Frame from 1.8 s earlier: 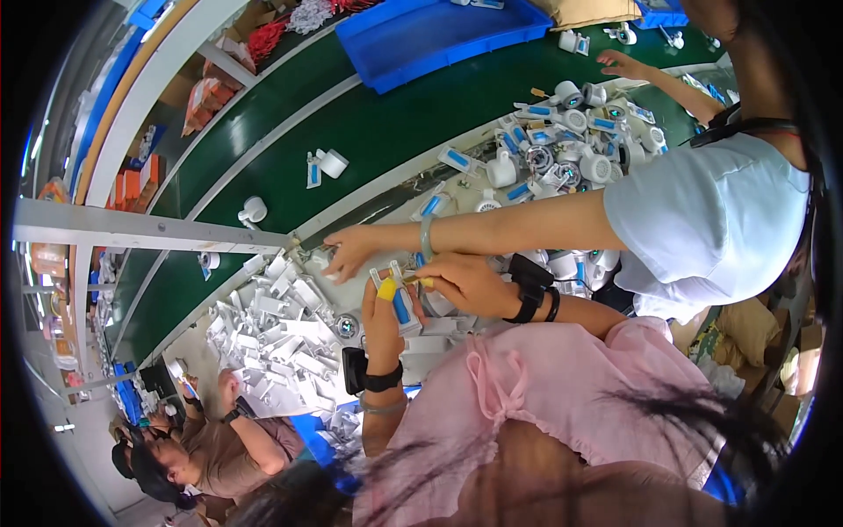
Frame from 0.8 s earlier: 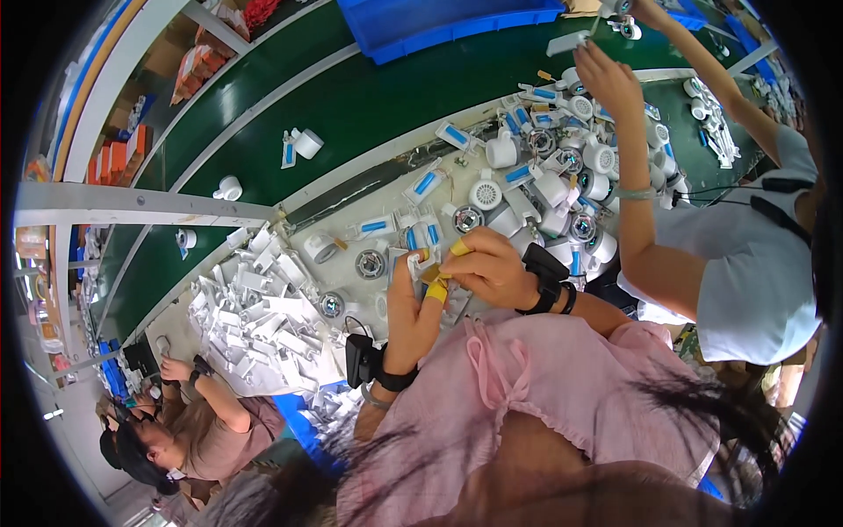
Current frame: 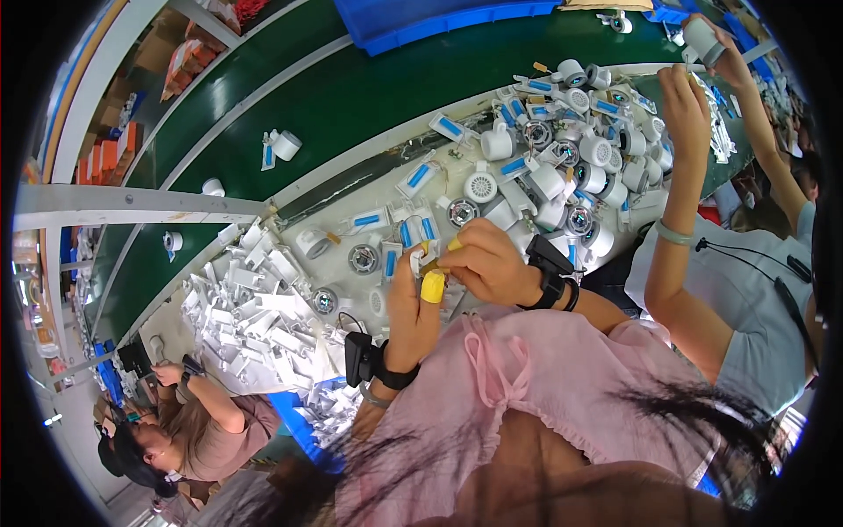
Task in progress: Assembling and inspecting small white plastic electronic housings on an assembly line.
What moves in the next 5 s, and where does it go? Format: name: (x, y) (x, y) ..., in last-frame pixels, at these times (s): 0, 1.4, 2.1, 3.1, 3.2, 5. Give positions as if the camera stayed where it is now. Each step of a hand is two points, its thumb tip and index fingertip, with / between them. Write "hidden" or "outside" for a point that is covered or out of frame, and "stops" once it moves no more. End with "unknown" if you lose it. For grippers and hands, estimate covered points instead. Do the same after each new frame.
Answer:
white mini fan housing with wired battery handle: (432, 266) (441, 231) (390, 111) (306, 119) stops
white mini fan housing with wired battery handle: (317, 241) (317, 241) (319, 244) (359, 275) (361, 267) (388, 279)
left hand: (436, 274)/(428, 247) (387, 270)/(401, 256) (335, 256)/(338, 248) (337, 187)/(341, 181) (343, 174)/(347, 168) (366, 255)/(374, 249)
right hand: (451, 269)/(444, 261) (445, 251)/(442, 194) (400, 111)/(403, 118) (389, 276)/(401, 270) (396, 273)/(404, 268) (423, 260)/(416, 252)

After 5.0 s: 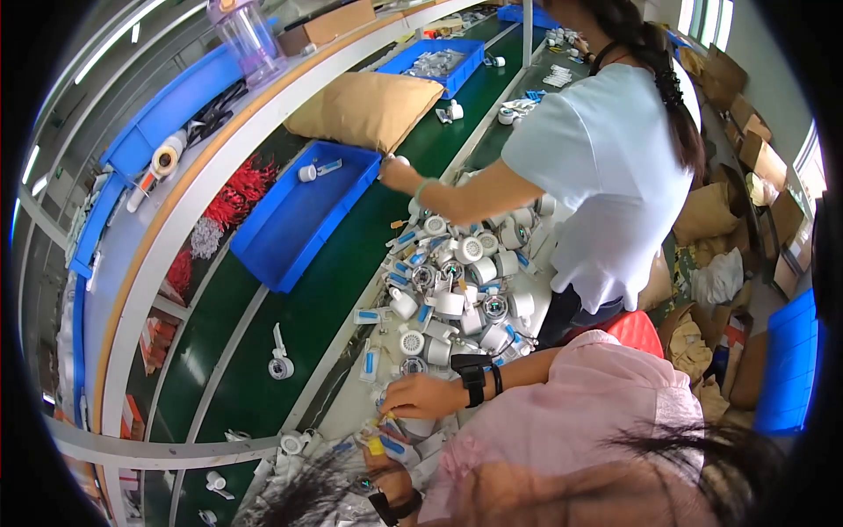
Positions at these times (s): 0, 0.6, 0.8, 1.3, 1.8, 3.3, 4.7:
white mini fan housing with wired battery handle: (394, 441) (376, 409) (374, 405) (367, 400) (369, 399) (363, 398) (267, 365)
left hand: (369, 435)/(374, 428) (358, 398)/(361, 387) (361, 397)/(368, 386) (377, 405)/(375, 387) (392, 407)/(378, 388) (375, 405)/(377, 393) (344, 444)/(335, 455)
right hand: (397, 414)/(389, 412) (383, 378)/(374, 374) (391, 384)/(381, 380) (398, 390)/(387, 389) (400, 391)/(390, 390) (394, 396)/(381, 387) (425, 415)/(419, 413)

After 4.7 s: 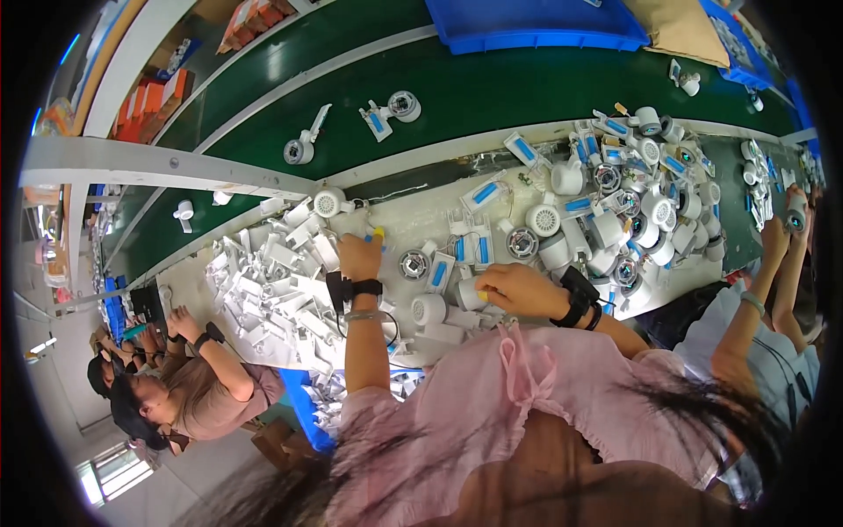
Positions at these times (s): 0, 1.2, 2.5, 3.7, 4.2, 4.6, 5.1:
white mini fan housing with wired battery handle: (333, 207) (446, 292) (467, 273) (495, 266) stops
left hand: (374, 236)/(354, 239) (433, 313)/(442, 289) (526, 204)/(525, 185) (493, 285)/(489, 247) (498, 290)/(488, 256) (498, 286)/(494, 259) (493, 278)/(492, 262)
right hand: (487, 295)/(483, 287) (484, 305)/(476, 304) (486, 269)/(481, 261) (517, 279)/(514, 272) (511, 281)/(511, 273) stops

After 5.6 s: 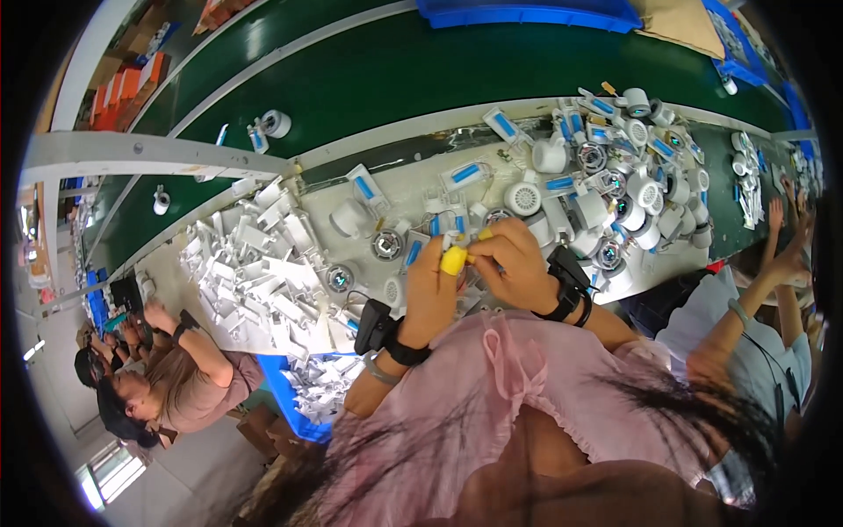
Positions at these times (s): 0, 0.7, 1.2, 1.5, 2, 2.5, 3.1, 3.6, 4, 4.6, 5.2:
white mini fan housing with wired battery handle: (458, 245) (478, 208) (467, 205) (474, 207) (476, 201) (477, 199) (462, 202) (437, 101) (381, 74) stops
white mini fan housing with wired battery handle: (354, 213) (354, 213) (354, 213) (354, 213) (354, 213) (354, 213) (354, 213) (354, 213) (363, 219) (437, 253) (482, 289)
left hand: (458, 250)/(462, 249) (420, 241)/(423, 228) (421, 236)/(423, 224) (424, 238)/(428, 229) (424, 237)/(427, 228) (425, 237)/(430, 230) (420, 236)/(426, 231) (351, 226)/(341, 194) (362, 239)/(351, 207) (445, 273)/(416, 236) (440, 272)/(429, 232)
right hand: (477, 259)/(475, 251) (466, 229)/(466, 175) (460, 237)/(466, 179) (461, 238)/(468, 181) (462, 235)/(467, 180) (462, 234)/(466, 180) (460, 232)/(463, 178) (451, 104)/(458, 102) (423, 182)/(417, 175) (426, 220)/(417, 220) (475, 275)/(446, 267)

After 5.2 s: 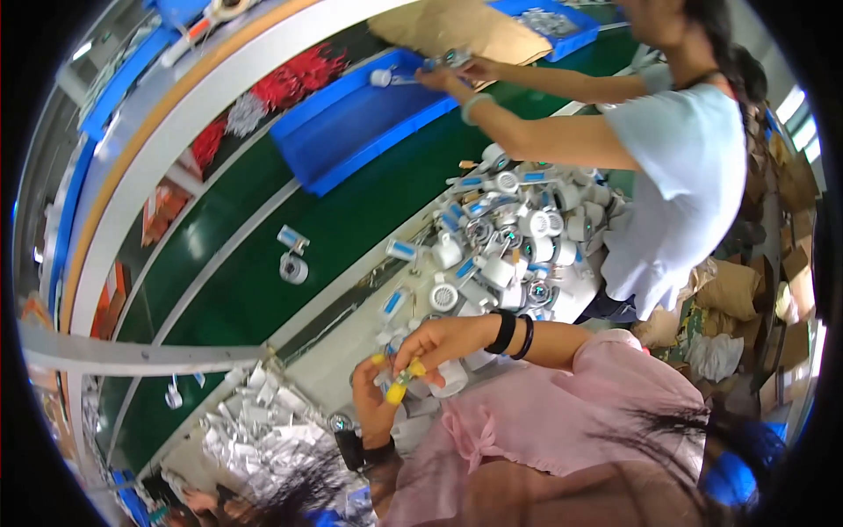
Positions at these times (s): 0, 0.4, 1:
white mini fan housing with wired battery handle: (435, 379) (436, 381) (409, 379)
left hand: (399, 383)/(377, 358) (390, 369)/(402, 357) (383, 367)/(388, 357)
right hand: (418, 372)/(396, 377) (417, 371)/(393, 377) (418, 345)/(404, 337)

